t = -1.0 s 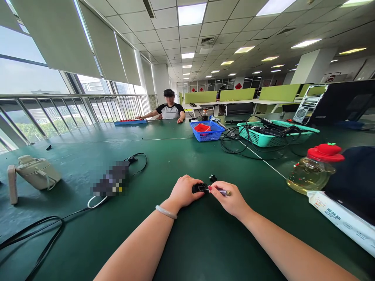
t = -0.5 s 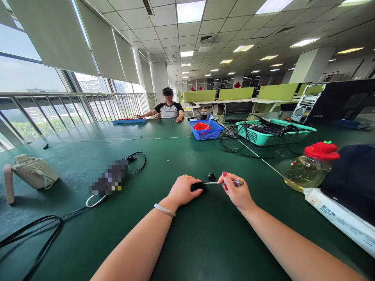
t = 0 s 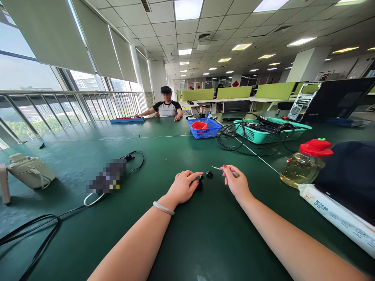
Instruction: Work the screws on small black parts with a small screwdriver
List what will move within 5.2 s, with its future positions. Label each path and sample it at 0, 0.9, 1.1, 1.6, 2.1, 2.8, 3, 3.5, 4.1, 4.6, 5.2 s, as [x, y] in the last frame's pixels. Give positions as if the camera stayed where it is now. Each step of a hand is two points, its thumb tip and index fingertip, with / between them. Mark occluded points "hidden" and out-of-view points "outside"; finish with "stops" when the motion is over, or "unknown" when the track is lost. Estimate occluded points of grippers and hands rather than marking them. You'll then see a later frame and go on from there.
small screwdriver: [226, 171] [225, 176] [229, 174] [228, 174] [221, 177] [220, 178] [220, 178] [219, 178] stops
black plastic housing: [199, 183] [200, 186] [202, 189] [179, 208] [105, 204] [101, 210] [101, 210] [96, 214] [99, 210] [98, 211] [96, 214]
left hand: [197, 181]/[202, 172] [206, 190]/[205, 177] [206, 194]/[209, 185] [180, 211]/[188, 205] [112, 207]/[115, 198] [97, 200]/[101, 198] [100, 205]/[104, 200] [93, 215]/[91, 207] [90, 214]/[104, 198] [92, 215]/[105, 198] [92, 218]/[105, 201]
right hand: [223, 164]/[221, 171] [223, 165]/[219, 177] [228, 163]/[223, 174] [226, 165]/[222, 175] [218, 171]/[214, 179] [217, 171]/[214, 180] [216, 171]/[214, 180] [215, 173]/[213, 181] stops

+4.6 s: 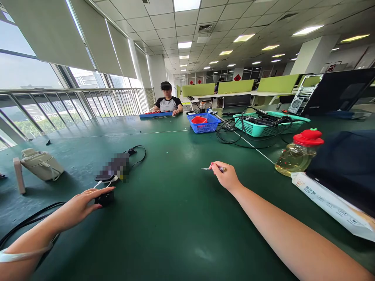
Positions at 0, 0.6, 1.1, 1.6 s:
black plastic housing: [105, 198] [103, 201] [104, 201] [160, 182]
left hand: [100, 201]/[111, 187] [100, 203]/[111, 190] [101, 204]/[110, 188] [162, 186]/[165, 175]

